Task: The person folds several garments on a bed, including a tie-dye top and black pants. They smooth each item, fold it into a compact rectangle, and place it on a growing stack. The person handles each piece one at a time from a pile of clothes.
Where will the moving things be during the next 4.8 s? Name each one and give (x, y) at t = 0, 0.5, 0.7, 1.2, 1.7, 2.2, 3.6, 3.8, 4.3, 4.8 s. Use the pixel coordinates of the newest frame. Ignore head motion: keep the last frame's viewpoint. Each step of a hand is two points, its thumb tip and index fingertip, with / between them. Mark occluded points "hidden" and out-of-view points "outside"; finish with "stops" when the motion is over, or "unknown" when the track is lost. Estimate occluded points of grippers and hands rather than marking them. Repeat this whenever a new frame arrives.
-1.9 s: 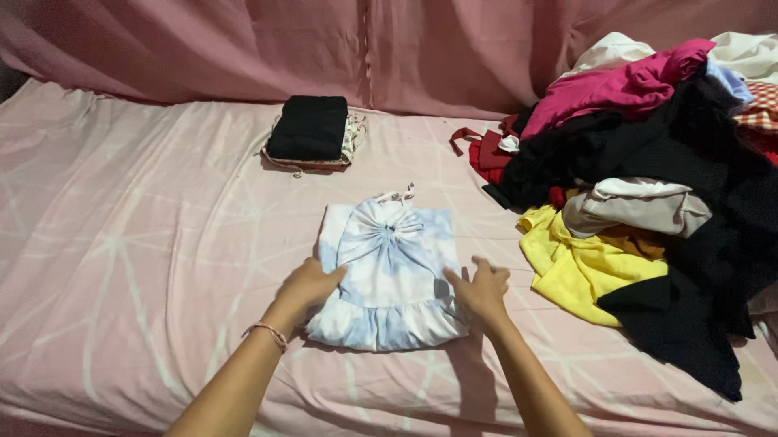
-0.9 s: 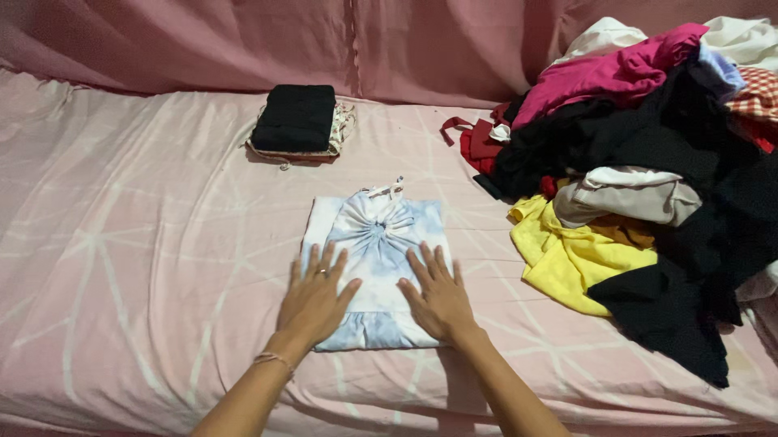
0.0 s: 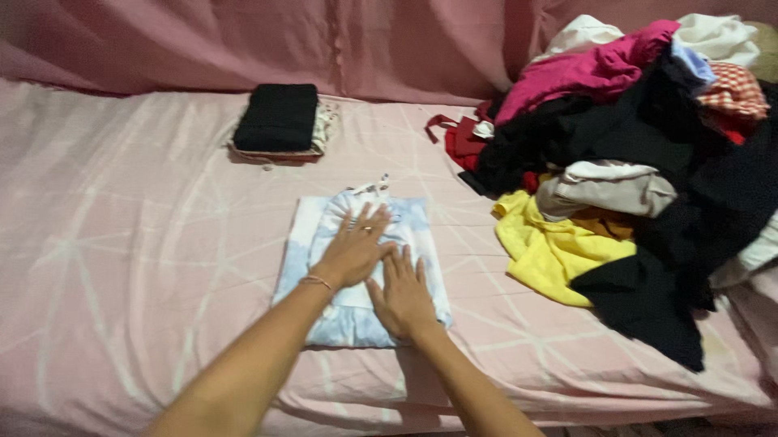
blue and white tie-dye top: (362, 269) (362, 269) (362, 269) (362, 269) (359, 271) (349, 264) (278, 89) (279, 109) (271, 117) (271, 117)
left hand: (393, 247)/(388, 215) (382, 229)/(388, 219) (350, 201)/(350, 204) (299, 256)/(275, 273) (331, 266)/(305, 282) (309, 254)/(315, 246) (242, 75)/(235, 54) (249, 83)/(228, 74) (268, 144)/(280, 105) (282, 151)/(279, 115)
right hand: (368, 283)/(387, 250) (369, 281)/(389, 250) (386, 271)/(416, 242) (407, 258)/(452, 253) (390, 266)/(409, 280) (366, 253)/(367, 234) (306, 85)/(324, 72) (300, 84)/(320, 72) (296, 147)/(284, 105) (301, 158)/(289, 120)

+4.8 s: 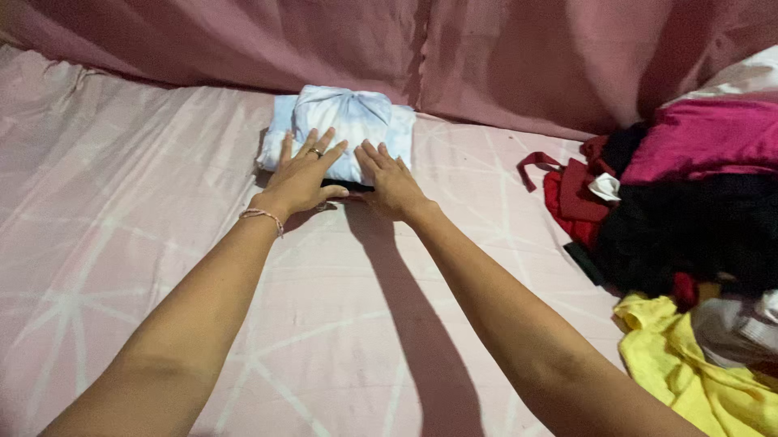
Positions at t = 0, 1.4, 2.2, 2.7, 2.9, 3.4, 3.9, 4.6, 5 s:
long black garment: (675, 233) (700, 229) (719, 231) (637, 221) (617, 198) (624, 236) (645, 252) (599, 246) (508, 265)
hot pink garment: (708, 138) (708, 138) (708, 138) (708, 140) (650, 163) (659, 181) (610, 160) (683, 284) (677, 315)
left hand: (346, 195)/(349, 145) (698, 229)/(693, 214) outside (709, 166)/(709, 167) (706, 157)/(710, 156) (731, 179)/(719, 198) (593, 233)/(595, 201) (681, 349)/(656, 327) (671, 302)/(674, 270)
right hand: (367, 200)/(359, 150) (739, 268)/(747, 251) outside (753, 271)/outside (702, 264)/outside (731, 269)/(741, 225) outside outside (659, 291)/(654, 268)

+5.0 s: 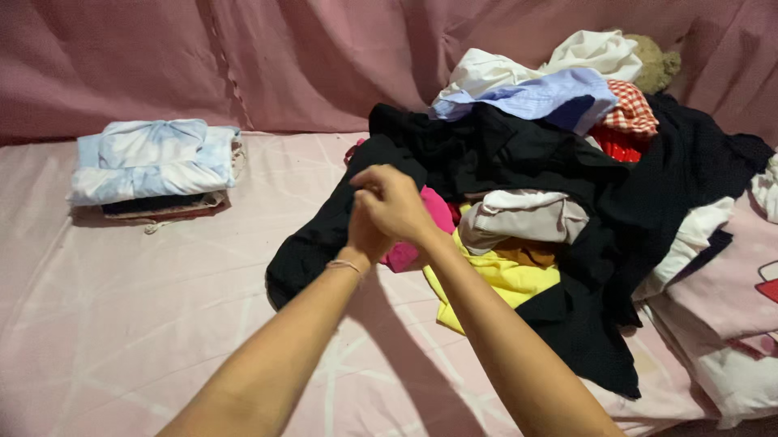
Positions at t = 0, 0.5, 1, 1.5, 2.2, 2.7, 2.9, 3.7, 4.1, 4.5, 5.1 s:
long black garment: (334, 225) (350, 219) (311, 216) (198, 194) (226, 266) (226, 271) (228, 268) (236, 227) (253, 239) (290, 239) (259, 261)
hot pink garment: (425, 221) (425, 221) (410, 205) (423, 178) (416, 194) (404, 198) (410, 202) (346, 181) stops
left hand: (406, 208)/(401, 186) (337, 240)/(335, 227) (272, 170)/(293, 151) (75, 170)/(80, 153) (284, 225)/(272, 208) (357, 206)/(341, 192) (351, 200)/(347, 202) (248, 126)/(255, 122) (260, 177)/(260, 173) (220, 241)/(212, 233) (35, 271)/(46, 248)
right hand: (364, 195)/(359, 181) (390, 238)/(394, 222) (367, 210)/(396, 195) (365, 180)/(403, 156) (385, 206)/(396, 205) (366, 223)/(364, 222) (371, 226)/(370, 228) (317, 155)/(316, 159) (276, 159)/(273, 162) (329, 136)/(338, 152) (409, 173)/(408, 177)

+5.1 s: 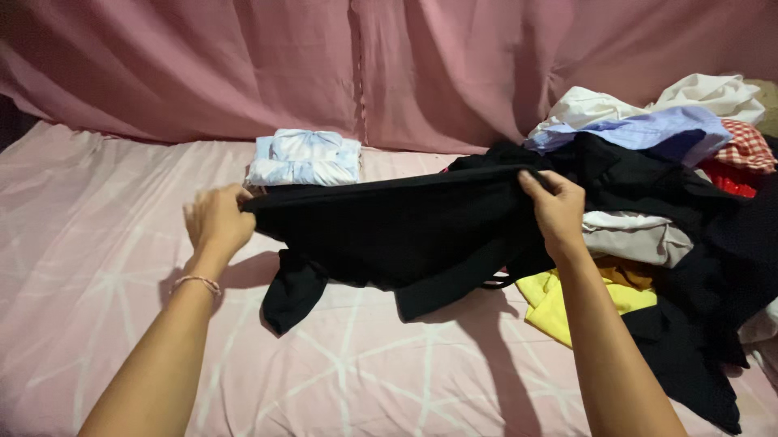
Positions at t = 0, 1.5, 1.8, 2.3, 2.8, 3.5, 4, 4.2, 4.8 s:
long black garment: (389, 233) (347, 257) (348, 285) (345, 285) (346, 280) (346, 280) (345, 255) (345, 257) (326, 281)
left hand: (241, 217)/(248, 203) (155, 153)/(138, 136) (200, 207)/(192, 212) (199, 197)/(186, 185) (309, 273)/(298, 262) (218, 315)/(231, 295) (133, 271)/(146, 267) (96, 258)/(98, 248) (84, 320)/(21, 321)
right hand: (522, 176)/(520, 180) (542, 152)/(551, 157) (506, 204)/(516, 210) (492, 211)/(522, 189) (399, 315)/(402, 278) (468, 338)/(455, 309) (547, 289)/(556, 263) (557, 289)/(571, 259) (553, 346)/(537, 324)

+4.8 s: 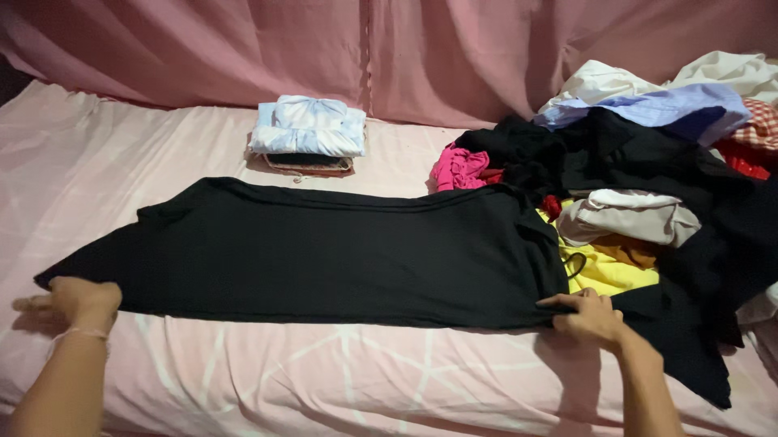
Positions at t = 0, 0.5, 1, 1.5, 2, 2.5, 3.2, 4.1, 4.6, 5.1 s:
long black garment: (334, 257) (337, 263) (339, 280) (334, 279) (333, 267) (339, 260) (336, 245) (334, 241) (340, 221) (342, 222)
left hand: (97, 287)/(37, 286) (193, 219)/(191, 206) (184, 204)/(170, 192) (212, 211)/(179, 202) (166, 173)/(142, 165) (174, 161)/(175, 147) (195, 269)/(179, 250) (87, 278)/(92, 269) (101, 210)/(99, 214) (132, 214)/(129, 220)
right hand: (560, 328)/(545, 306) (508, 234)/(515, 208) (494, 198)/(493, 183) (495, 192)/(497, 187) (510, 168)/(514, 165) (511, 176)/(518, 169) (464, 314)/(472, 266) (584, 274)/(579, 264) (569, 227)/(568, 233) (539, 260)/(588, 264)

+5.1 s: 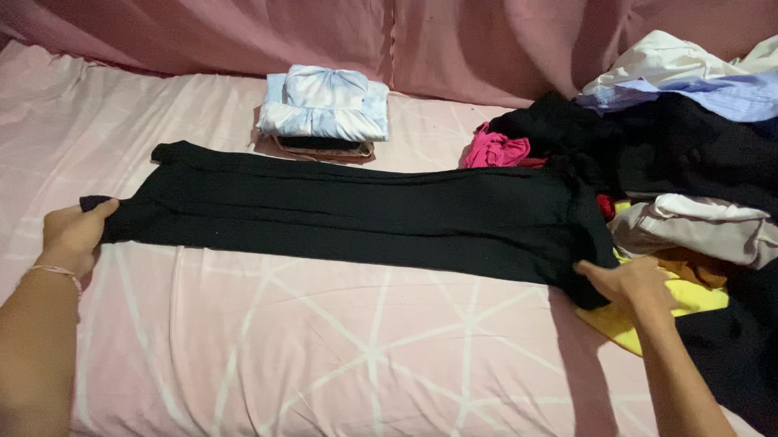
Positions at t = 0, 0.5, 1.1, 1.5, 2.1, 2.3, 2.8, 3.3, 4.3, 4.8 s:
long black garment: (359, 218) (364, 218) (363, 242) (361, 234) (362, 235) (364, 235) (361, 229) (361, 233) (357, 231) (357, 246)
left hand: (114, 202)/(112, 209) (80, 177)/(75, 179) (86, 211)/(70, 229) (79, 204)/(59, 220) (164, 219)/(148, 215) (202, 243)/(191, 223) (178, 192)/(167, 193) (140, 217)/(124, 205) (147, 175)/(150, 176) (113, 210)/(90, 215)
right hand: (581, 270)/(637, 276) (685, 247)/(675, 237) (624, 252)/(638, 266) (634, 247)/(658, 257) (563, 260)/(564, 247) (514, 267)/(517, 254) (518, 232)/(522, 228) (564, 237)/(568, 225) (584, 217)/(587, 211) (582, 274)/(585, 253)

